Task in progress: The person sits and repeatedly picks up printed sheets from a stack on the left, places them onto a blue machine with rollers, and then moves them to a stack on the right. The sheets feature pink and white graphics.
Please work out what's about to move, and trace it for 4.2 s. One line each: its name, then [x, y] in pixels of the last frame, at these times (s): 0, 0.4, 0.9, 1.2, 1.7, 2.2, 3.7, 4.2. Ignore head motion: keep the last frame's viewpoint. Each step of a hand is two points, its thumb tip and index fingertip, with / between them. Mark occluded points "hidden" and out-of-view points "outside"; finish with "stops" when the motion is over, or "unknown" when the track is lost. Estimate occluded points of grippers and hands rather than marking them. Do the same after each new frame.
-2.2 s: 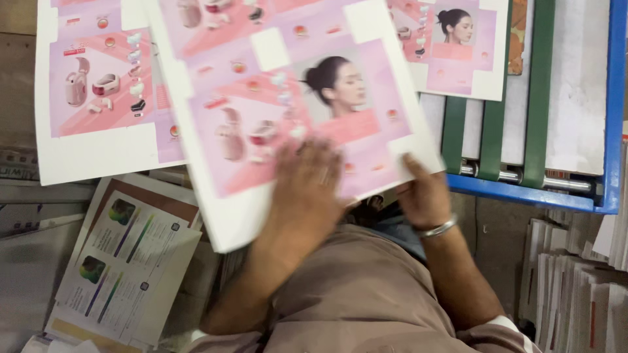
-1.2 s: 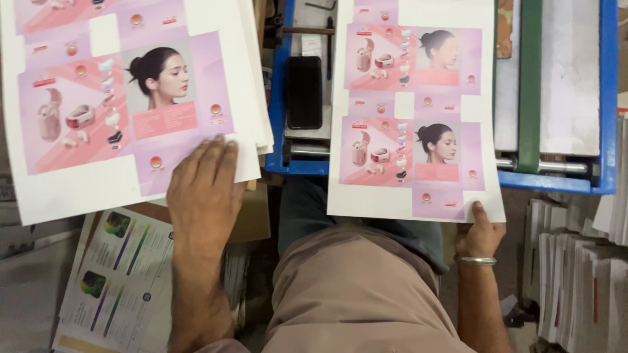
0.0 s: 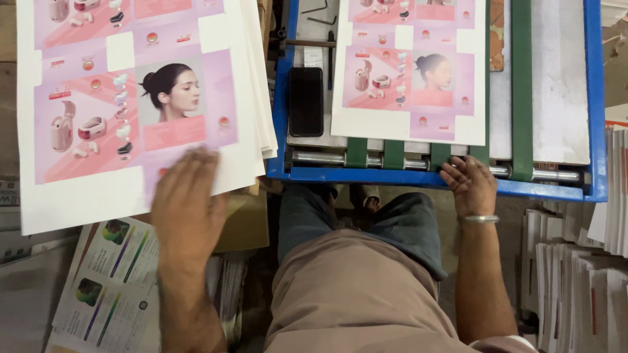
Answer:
pink printed sheet: [135, 83] [113, 85] [265, 90] [395, 62] [417, 105] [415, 85] [441, 31] hidden
pink printed sheet: hidden [220, 117] [220, 117] [115, 89] [132, 86] [139, 82] [293, 90] [421, 76]
pink printed sheet: hidden hidden hidden hidden hidden hidden [99, 95] [121, 89]
left hand: [224, 189]/[214, 153] [174, 169]/[169, 142] [331, 210]/[314, 166] [234, 172]/[222, 139] [228, 172]/[229, 151] [228, 173]/[229, 154] [299, 194]/[271, 151] [235, 162]/[230, 142]
right hand: [472, 161]/[466, 157] [421, 163]/[411, 151] [386, 158]/[385, 141] [471, 144]/[482, 128] [475, 198]/[484, 187] [473, 172]/[485, 163] [427, 147]/[425, 132] [492, 165]/[500, 153]

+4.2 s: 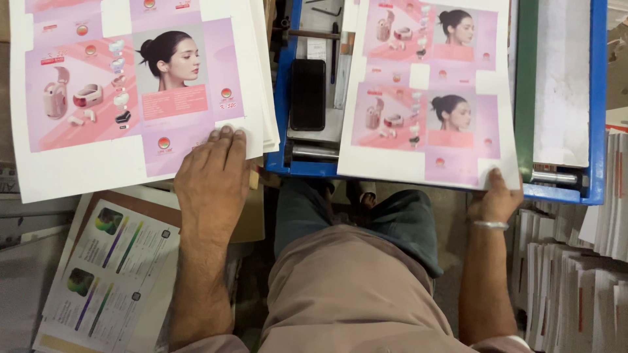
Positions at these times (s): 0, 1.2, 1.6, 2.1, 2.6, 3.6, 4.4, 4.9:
pink printed sheet: [432, 76] [421, 55] [423, 39] [423, 39] [423, 39] hidden hidden hidden
pink printed sheet: [132, 74] [143, 61] [138, 61] [230, 72] [392, 57] [419, 83] [422, 40] [422, 40]
pink printed sheet: hidden hidden hidden [61, 80] [61, 80] [147, 67] [151, 96] [304, 96]
left hand: [244, 154]/[240, 134] [248, 174]/[239, 146] [227, 170]/[219, 140] [349, 188]/[340, 153] [260, 164]/[234, 126] [242, 147]/[231, 131] [256, 142]/[251, 101] [312, 164]/[296, 107]
right hand: [495, 168]/[503, 156] [475, 144]/[467, 142] [465, 164]/[460, 160] [362, 182]/[345, 156] [475, 145]/[485, 129] [479, 175]/[488, 165] [428, 157]/[416, 146] [449, 135]/[455, 109]

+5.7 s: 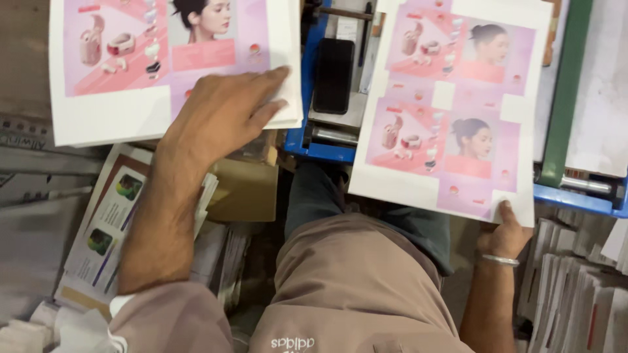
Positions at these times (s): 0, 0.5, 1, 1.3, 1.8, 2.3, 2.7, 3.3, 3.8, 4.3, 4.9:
pink printed sheet: [453, 98] [464, 98] [482, 56] [497, 9] [497, 9] [497, 9] [497, 9] hidden hidden hidden hidden
pink printed sheet: [172, 49] [176, 38] [190, 30] [190, 15] [193, 15] [188, 18] [293, 38] [476, 58] [460, 66] [463, 31] outside
pink printed sheet: hidden hidden hidden hidden hidden hidden [115, 34] [185, 29] [199, 23] [195, 15] [186, 9]
left hand: [280, 102]/[283, 69] [280, 146]/[280, 121] [263, 134]/[264, 122] [263, 144]/[258, 118] [257, 137]/[247, 109] [240, 146]/[241, 113] [369, 170]/[367, 133] [266, 129]/[265, 99] [269, 141]/[266, 119] [266, 150]/[265, 123] [235, 132]/[241, 102]
right hand: [504, 204]/[516, 190] [493, 205]/[502, 196] [501, 156]/[498, 148] [487, 155]/[480, 151] [485, 160]/[481, 155] [468, 159]/[464, 156] [383, 157]/[371, 134] [520, 158]/[531, 147] [491, 171]/[503, 162] [489, 131]/[484, 125] [459, 138]/[451, 131]

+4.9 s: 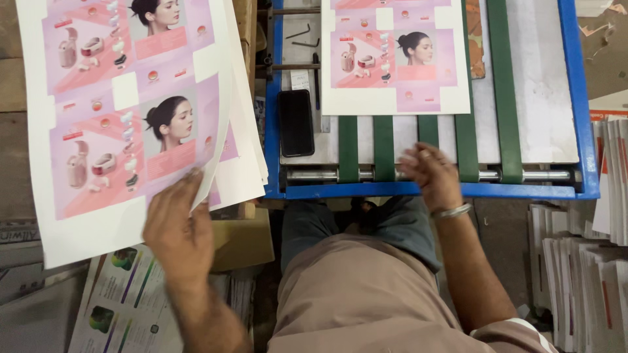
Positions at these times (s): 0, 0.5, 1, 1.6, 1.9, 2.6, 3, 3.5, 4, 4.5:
pink printed sheet: [128, 98] [263, 107] [398, 120] [395, 103] [385, 83] [376, 64] [376, 64] [376, 64] hidden hidden
pink printed sheet: [235, 142] [235, 142] [129, 108] [136, 102] [133, 104] [132, 105] [133, 103] [293, 93] [418, 84] [399, 99]
pink printed sheet: hidden hidden hidden hidden hidden hidden [32, 167] [32, 167] [124, 121] [133, 105]
left hand: [198, 198]/[197, 170] [323, 219]/[305, 181] [237, 188]/[226, 171] [237, 191]/[233, 177] [237, 189]/[232, 176] [240, 204]/[229, 171] [223, 184]/[216, 156] [295, 207]/[271, 172] [245, 188]/[236, 160] [232, 186]/[221, 164]
right hand: [423, 151]/[416, 144] [405, 155]/[401, 144] [469, 200]/[473, 192] [465, 180]/[470, 172] [460, 152]/[468, 144] [457, 147]/[450, 147] [392, 167]/[383, 157] [414, 151]/[416, 135] [479, 170]/[490, 158] [456, 184]/[467, 172]

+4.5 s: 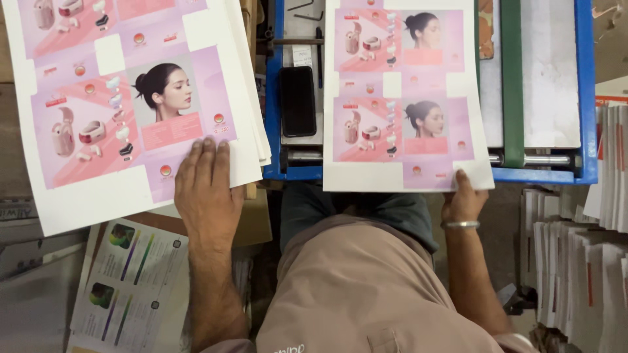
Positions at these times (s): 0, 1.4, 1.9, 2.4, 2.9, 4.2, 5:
pink printed sheet: [404, 83] [395, 18] hidden hidden hidden hidden hidden
pink printed sheet: [129, 78] [194, 74] [382, 37] [407, 89] [400, 77] [385, 27] hidden
pink printed sheet: hidden [36, 95] [116, 86] [116, 84] [122, 73] [165, 94] [413, 57]
pink printed sheet: hidden hidden hidden hidden hidden [38, 116] [116, 92]
left hand: [233, 168]/[222, 144] [333, 177]/[319, 139] [252, 165]/[221, 125] [231, 157]/[222, 137] [240, 172]/[231, 151] [303, 167]/[297, 139] [236, 164]/[218, 133]
right hand: [459, 172]/[470, 160] [348, 180]/[335, 155] [465, 126]/[474, 116] [469, 180]/[477, 169] [464, 160]/[471, 151] [362, 172]/[343, 148] [488, 140]/[498, 129]

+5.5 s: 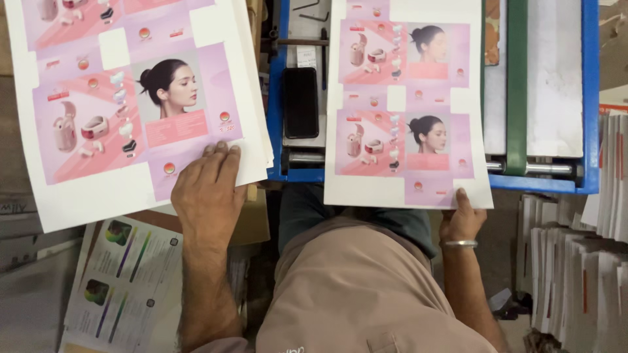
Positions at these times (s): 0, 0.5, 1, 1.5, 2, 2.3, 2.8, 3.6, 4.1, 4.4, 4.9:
pink printed sheet: [405, 98] [414, 54] [421, 34] [421, 34] [421, 34] hidden hidden hidden hidden hidden hidden
pink printed sheet: [132, 78] [139, 71] [142, 72] [189, 69] [340, 59] [429, 58] [406, 96] [411, 34] [406, 23] [408, 13] [408, 13]
pink printed sheet: hidden hidden hidden [60, 127] [60, 127] [67, 142] [119, 88] [143, 43] [129, 53] [115, 58] [231, 72]
left hand: [244, 170]/[235, 149] [244, 174]/[235, 153] [239, 186]/[221, 156] [283, 171]/[272, 136] [282, 175]/[243, 130] [242, 152]/[227, 117] [248, 170]/[241, 140] [245, 172]/[234, 145] [243, 174]/[232, 144] [196, 183]/[191, 147] [348, 203]/[333, 159]
right hand: [460, 190]/[469, 180] [460, 141]/[465, 136] [462, 138]/[455, 138] [388, 164]/[373, 146] [444, 132]/[449, 114] [497, 142]/[510, 124] [463, 190]/[475, 176] [466, 123]/[461, 121] [456, 102]/[448, 105] [440, 124]/[432, 122] [374, 147]/[365, 136]

